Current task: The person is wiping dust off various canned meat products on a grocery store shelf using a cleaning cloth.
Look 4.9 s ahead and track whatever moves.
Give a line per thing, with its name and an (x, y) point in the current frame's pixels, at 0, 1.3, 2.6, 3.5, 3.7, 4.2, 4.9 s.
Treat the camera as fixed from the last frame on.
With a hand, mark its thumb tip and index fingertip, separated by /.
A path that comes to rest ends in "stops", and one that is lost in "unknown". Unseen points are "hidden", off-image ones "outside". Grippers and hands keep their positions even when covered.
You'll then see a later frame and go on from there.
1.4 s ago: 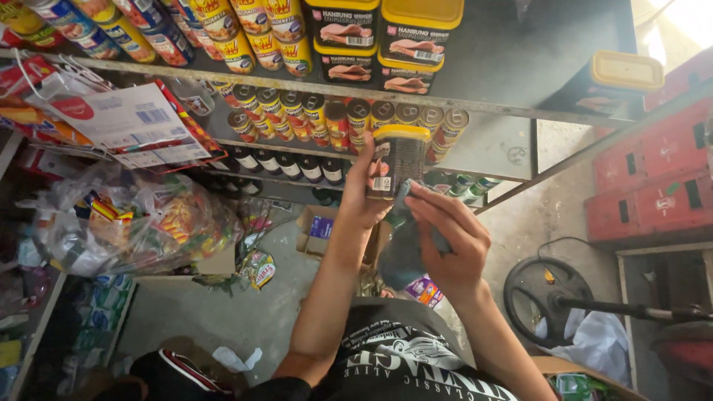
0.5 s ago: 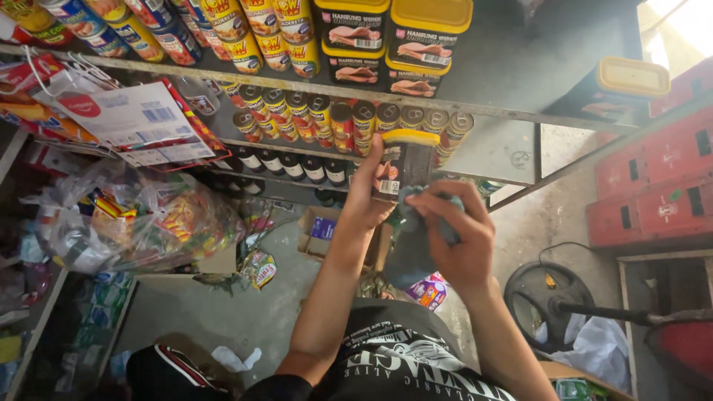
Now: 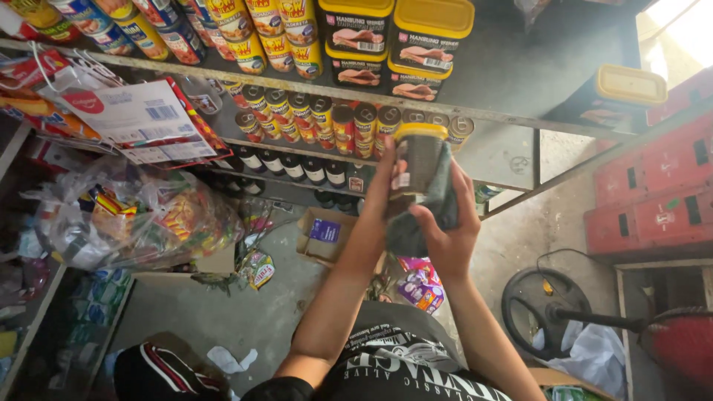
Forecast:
black luncheon meat can with yellow lid: (417, 165) (402, 163) (410, 162) (409, 154) (441, 173) (450, 182) (437, 182)
blue-grey cleaning cloth: (428, 217) (420, 221) (426, 187) (461, 245) (489, 232) (421, 249) (429, 236)
left hand: (386, 144)/(414, 152) (423, 196)/(377, 141) (417, 186)/(390, 132) (426, 167)/(387, 110) (447, 184)/(425, 140) (450, 192)/(440, 150) (438, 184)/(430, 149)
right hand: (420, 199)/(444, 163) (430, 213)/(414, 177) (426, 206)/(408, 176) (495, 209)/(491, 179) (535, 187)/(540, 163) (443, 237)/(436, 208) (460, 203)/(458, 176)

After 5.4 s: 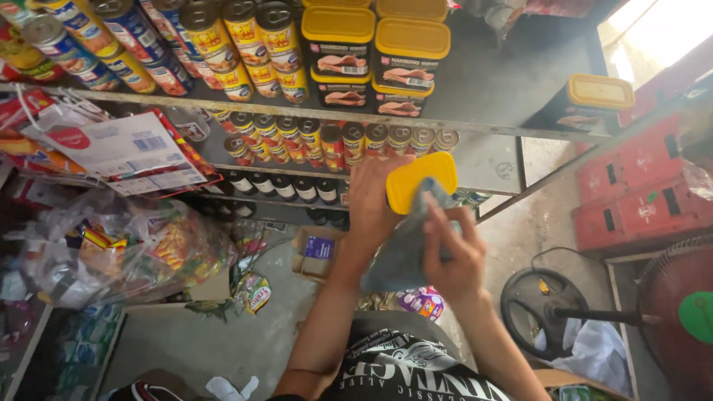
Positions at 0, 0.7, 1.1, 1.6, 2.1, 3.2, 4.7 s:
black luncheon meat can with yellow lid: (420, 187) (414, 186) (504, 148) (634, 77) (652, 69) (655, 70) (669, 40)
black luncheon meat can with yellow lid: (589, 105) (589, 105) (589, 105) (589, 105) (589, 105) (598, 113) (612, 88)
blue-grey cleaning cloth: (408, 245) (431, 259) (521, 245) (567, 195) (588, 192) (555, 207) (567, 185)
left hand: (422, 191)/(407, 157) (423, 197)/(404, 157) (523, 165)/(496, 115) (642, 96)/(641, 33) (661, 86)/(661, 16) (574, 150)/(582, 127) (594, 130)/(597, 91)
right hand: (433, 223)/(429, 195) (462, 222)/(458, 199) (536, 206)/(547, 171) (608, 145)/(682, 98) (616, 134)/(697, 85) (592, 161)/(625, 128) (580, 143)/(636, 93)

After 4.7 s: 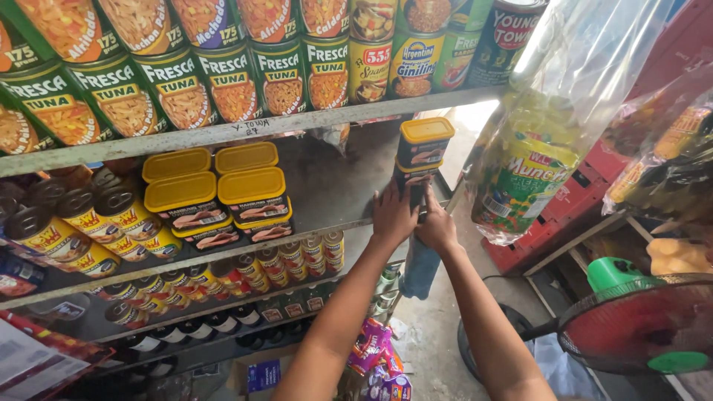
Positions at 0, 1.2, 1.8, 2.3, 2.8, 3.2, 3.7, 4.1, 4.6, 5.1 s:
black luncheon meat can with yellow lid: (424, 144) (416, 131) stops
black luncheon meat can with yellow lid: (254, 195) (254, 195) (255, 192) (257, 195) (293, 233) (317, 283) (313, 297) (303, 306) (251, 322) (266, 323)
black luncheon meat can with yellow lid: (417, 176) (410, 160) stops
blue-grey cleaning cloth: (421, 256) (349, 294) (288, 280) (268, 270) (304, 324) (341, 356) (349, 316) (276, 321) (207, 365) (212, 369)
left hand: (419, 208)/(407, 181) (325, 241)/(315, 213) (243, 233)/(201, 212) (236, 232)/(199, 212) (200, 265)/(243, 227) (258, 292)/(290, 259) (263, 308)/(291, 281) (259, 314)/(284, 302) (184, 335)/(219, 318) (194, 338)/(231, 319)
right hand: (414, 221)/(430, 177) (333, 244)/(329, 208) (262, 222)/(270, 188) (255, 214)/(262, 188) (297, 253)/(294, 242) (324, 308)/(331, 283) (359, 297)/(360, 284) (269, 343)/(274, 308) (206, 392)/(197, 351) outside/(198, 363)

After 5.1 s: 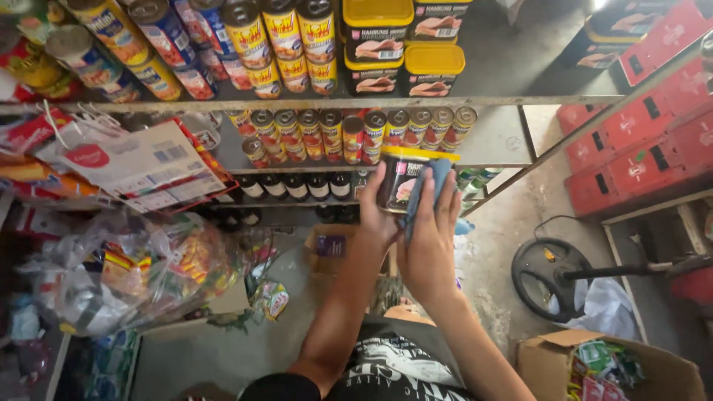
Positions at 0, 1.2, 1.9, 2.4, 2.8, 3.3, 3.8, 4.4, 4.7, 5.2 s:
black luncheon meat can with yellow lid: (414, 180) (500, 151) (528, 133) (521, 145) (530, 158) (518, 172) (521, 176) (512, 177) (511, 178) (505, 171)
blue-grey cleaning cloth: (429, 192) (470, 182) (533, 188) (540, 207) (537, 231) (542, 223) (537, 229) (534, 225) (512, 198) (492, 198)
left hand: (377, 166)/(410, 159) (457, 135)/(493, 122) (492, 103)/(523, 109) (478, 115)/(517, 119) (486, 134)/(522, 119) (472, 152)/(498, 135) (473, 157)/(502, 140) (476, 156)/(498, 141) (470, 159)/(492, 145) (455, 156)/(487, 136)
right hand: (402, 226)/(429, 179) (482, 213)/(490, 163) (561, 139)/(561, 124) (559, 153)/(563, 144) (549, 176)/(551, 168) (545, 189)/(546, 180) (540, 191)/(542, 185) (536, 167)/(538, 160) (509, 193)/(514, 185) (494, 209)/(497, 199)

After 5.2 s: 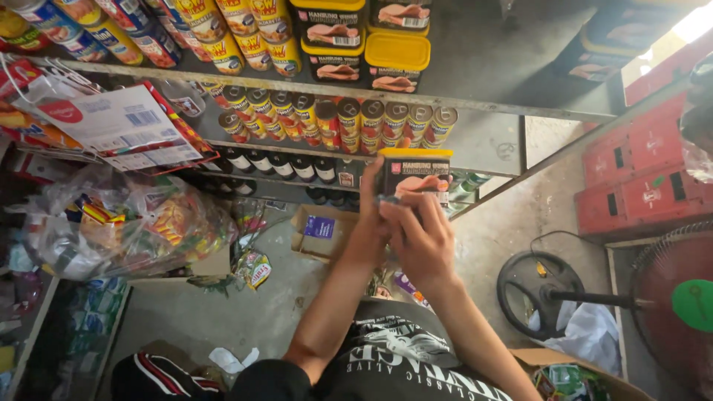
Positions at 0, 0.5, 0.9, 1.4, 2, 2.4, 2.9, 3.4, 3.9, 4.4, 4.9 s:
black luncheon meat can with yellow lid: (416, 178) (414, 173) (418, 177) (421, 186) (409, 192) (410, 186) (409, 186) (408, 179) (407, 179) (385, 179) (391, 184)
blue-grey cleaning cloth: (390, 205) (432, 222) (426, 235) (425, 224) (403, 241) (400, 240) (399, 234) (405, 217) (403, 247) (433, 215) (419, 185)
left hand: (374, 157)/(411, 140) (377, 153)/(414, 146) (386, 165)/(428, 164) (406, 162)/(414, 145) (399, 169)/(406, 159) (394, 165)/(401, 157) (392, 164)/(397, 154) (384, 155)/(394, 149) (378, 166)/(383, 122) (343, 157)/(369, 127) (357, 156)/(385, 130)
right hand: (392, 216)/(393, 207) (453, 180)/(454, 175) (447, 180)/(442, 177) (430, 191)/(425, 183) (425, 184)/(417, 176) (412, 214)/(405, 208) (413, 205)/(410, 197) (404, 210)/(413, 189) (456, 181)/(441, 171) (475, 172)/(472, 172) (413, 187)/(422, 155)

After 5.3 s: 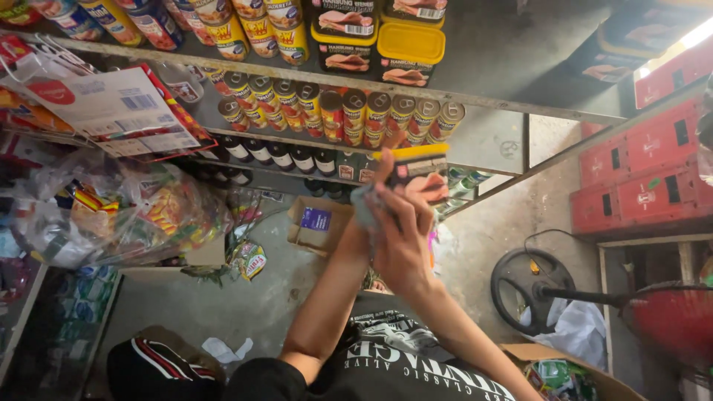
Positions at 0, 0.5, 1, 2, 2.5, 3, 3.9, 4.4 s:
black luncheon meat can with yellow lid: (416, 176) (413, 183) (401, 174) (392, 174) (399, 177) (402, 185) (426, 191) (411, 179)
blue-grey cleaning cloth: (368, 209) (434, 216) (404, 221) (406, 225) (389, 195) (446, 202) (429, 234) (432, 234)
left hand: (383, 154)/(432, 162) (371, 157)/(407, 137) (356, 147)/(406, 142) (349, 150)/(383, 131) (368, 156)/(391, 138) (356, 160)/(394, 138) (399, 185)/(412, 125) (381, 154)/(405, 146)
right hand: (375, 225)/(375, 196) (460, 178)/(462, 155) (423, 224)/(413, 189) (418, 223)/(412, 191) (404, 222)/(395, 184) (463, 191)/(464, 173) (456, 192)/(447, 173) (448, 227)/(438, 196)

